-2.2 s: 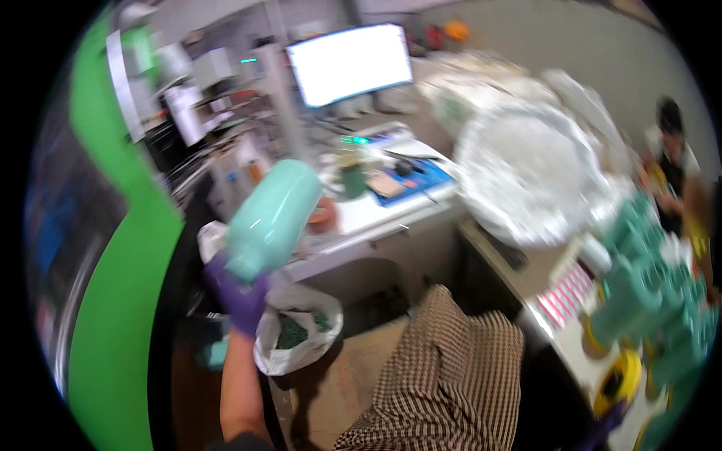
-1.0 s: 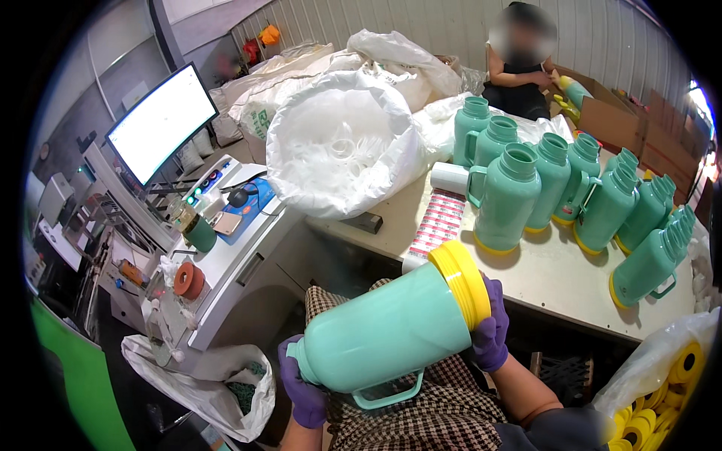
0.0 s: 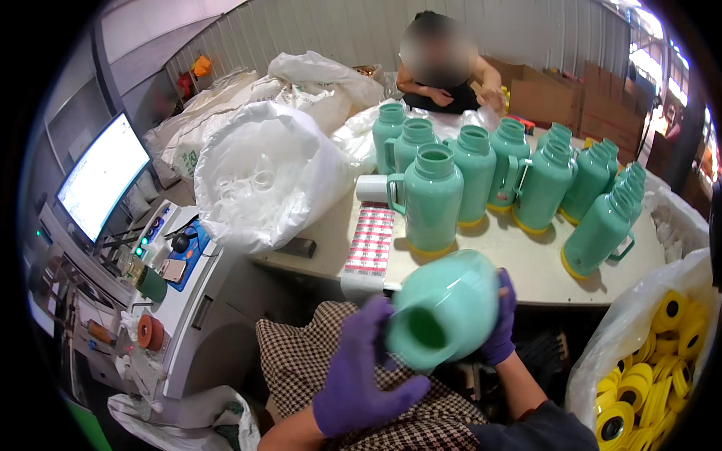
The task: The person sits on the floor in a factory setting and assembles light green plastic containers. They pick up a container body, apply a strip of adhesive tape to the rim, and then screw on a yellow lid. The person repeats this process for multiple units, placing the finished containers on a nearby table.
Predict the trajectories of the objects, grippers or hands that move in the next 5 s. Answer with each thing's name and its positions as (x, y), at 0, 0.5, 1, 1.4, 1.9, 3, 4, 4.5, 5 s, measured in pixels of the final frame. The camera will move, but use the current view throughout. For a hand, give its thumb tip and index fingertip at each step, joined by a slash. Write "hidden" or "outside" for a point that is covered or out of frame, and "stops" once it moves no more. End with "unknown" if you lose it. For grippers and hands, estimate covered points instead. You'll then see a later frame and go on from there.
light green plastic flask body: outside outside outside outside outside (152, 407) (116, 351) (121, 355) (121, 355)
left hand: (412, 381)/(375, 308) (290, 413)/(280, 399) outside outside outside outside (150, 361)/(124, 359) (303, 394)/(281, 380) (320, 386)/(314, 377)
right hand: (459, 313)/(496, 281) (506, 218)/(529, 197) (513, 205)/(526, 179) (501, 226)/(514, 204) (401, 327)/(389, 315) (326, 353)/(316, 342) (330, 353)/(324, 351) (314, 372)/(306, 366) (316, 370)/(307, 363)

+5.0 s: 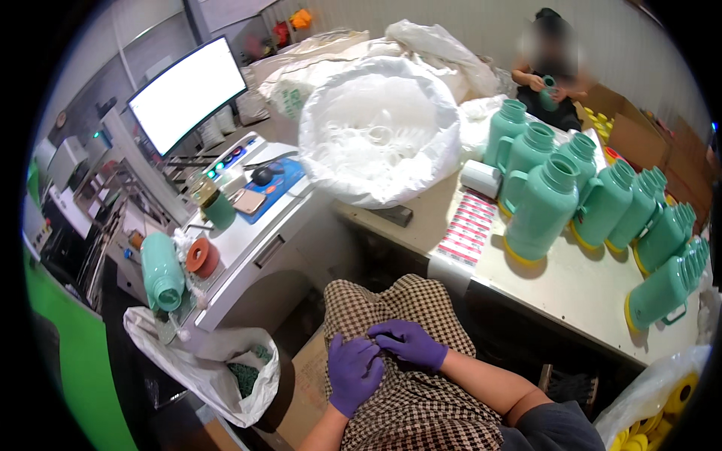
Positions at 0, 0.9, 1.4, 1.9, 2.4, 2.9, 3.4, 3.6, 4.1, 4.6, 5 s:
yellow screw-on lid: hidden hidden hidden (677, 389) (579, 275) (567, 281) stops
left hand: (378, 359)/(377, 349) (367, 357)/(368, 349) (367, 355)/(368, 347) (377, 357)/(377, 349) (279, 337)/(244, 330) (213, 304)/(178, 296) (399, 336)/(396, 313) (403, 339)/(398, 313) (403, 337)/(399, 313) (403, 360)/(398, 347) (410, 376)/(407, 377)
right hand: (379, 342)/(371, 332) (491, 394)/(483, 390) (629, 434)/(640, 425) unknown

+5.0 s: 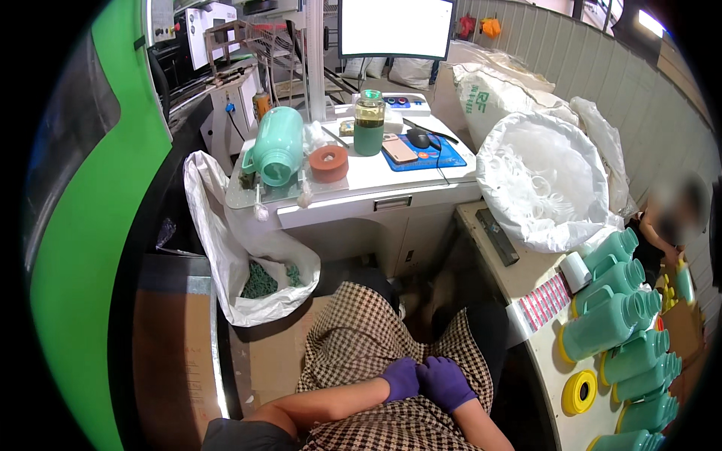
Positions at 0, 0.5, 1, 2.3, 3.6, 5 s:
strip of red and white stickers: (541, 304) (541, 304) (541, 304) (537, 294) (527, 304) (526, 293)
left hand: (417, 382)/(412, 381) (403, 376)/(399, 376) (417, 374)/(416, 366) (400, 384)/(398, 370) (397, 370)/(401, 363) (415, 347)/(415, 342)
right hand: (420, 379)/(422, 374) (401, 374)/(402, 368) (421, 371)/(421, 366) (503, 318)/(504, 307) (444, 344)/(442, 334) (407, 360)/(407, 352)

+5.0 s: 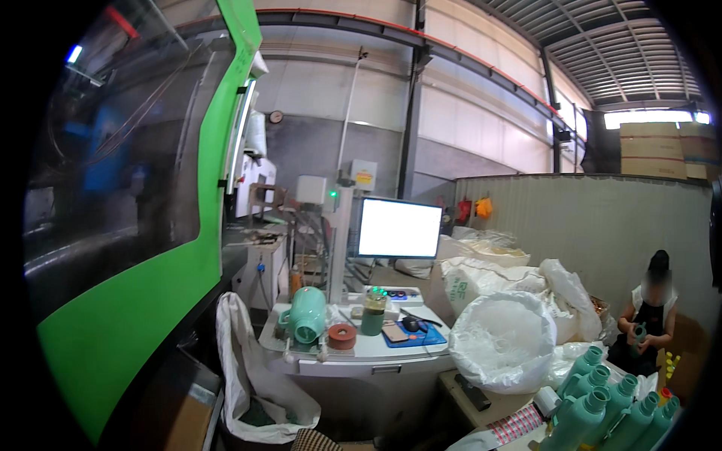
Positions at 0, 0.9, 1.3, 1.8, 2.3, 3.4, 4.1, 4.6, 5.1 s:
light green plastic flask body: hidden hidden hidden (181, 399) (201, 402) (314, 444) (339, 448) (336, 439) (326, 439)
strip of red and white stickers: (505, 431) (491, 439) (487, 441) (496, 442) (483, 436) (478, 433) stops
left hand: outside outside/(307, 450) outside outside (210, 428)/(201, 422) (258, 446)/(255, 434) outside/(349, 449) outside outside
right hand: outside outside outside outside outside outside/(358, 424) outside outside outside

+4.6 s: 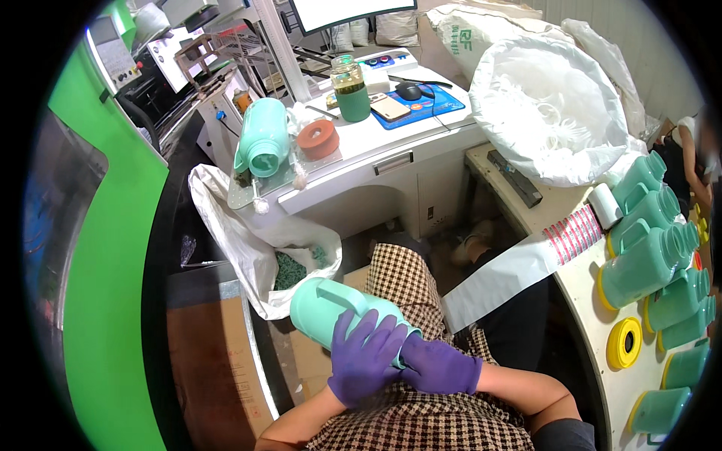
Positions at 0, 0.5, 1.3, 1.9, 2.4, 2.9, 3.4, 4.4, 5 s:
light green plastic flask body: (347, 319) (334, 322) (314, 335) (337, 325) (342, 324) (345, 320) (324, 319) (411, 310) (423, 309)
translucent white plastic ring: hidden hidden hidden hidden (553, 136) (447, 241) hidden hidden hidden
small red sticker: hidden hidden hidden hidden hidden hidden hidden (548, 235) (513, 239)
left hand: (405, 355)/(402, 328) (403, 353)/(411, 337) (349, 348)/(317, 321) (359, 345)/(336, 343) (361, 344)/(340, 340) (369, 338)/(323, 295) (391, 342)/(364, 300) (401, 361)/(432, 367) (408, 361)/(441, 369)
right hand: (401, 375)/(403, 356) (410, 371)/(412, 356) (393, 354)/(378, 295) (529, 116)/(537, 108) (556, 152)/(551, 131) (454, 256)/(459, 249) (382, 341)/(374, 333) (546, 235)/(553, 232) (524, 242)/(524, 244)

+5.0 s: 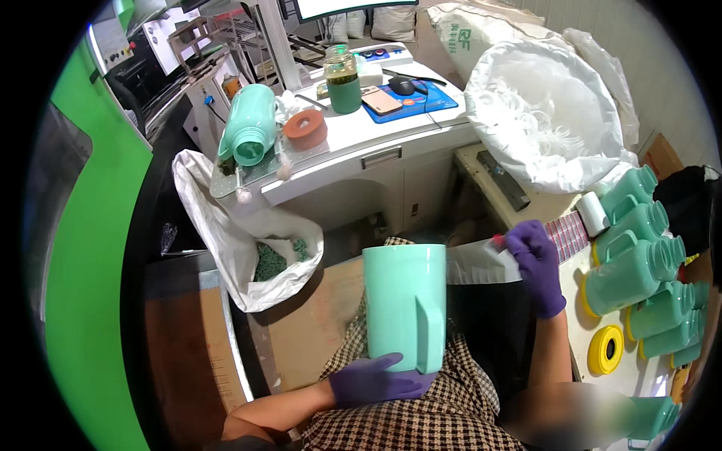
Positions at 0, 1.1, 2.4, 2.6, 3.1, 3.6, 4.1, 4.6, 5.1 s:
light green plastic flask body: (250, 124) (240, 129) (427, 340) (415, 354) (377, 372) (275, 323) (311, 329) (311, 332) (329, 330)
light green plastic flask body: (405, 309) (243, 322) (246, 123) stops
small green plastic sprue: hidden hidden hidden hidden (430, 348) (288, 336) (347, 350) (393, 357) hidden
left hand: (388, 360)/(422, 368) (223, 365)/(214, 358) (277, 151)/(253, 134) (280, 146)/(249, 127) (378, 402)/(357, 315) (315, 348)/(267, 297) (376, 358)/(375, 326) (371, 349)/(353, 311) (354, 346)/(333, 344)
right hand: (509, 245)/(510, 246) (277, 169)/(257, 161) (523, 331)/(518, 330) (504, 350)/(507, 345) (434, 381)/(446, 355) (329, 394)/(308, 363) (374, 370)/(372, 357) (396, 358)/(392, 346) (334, 272)/(319, 257)

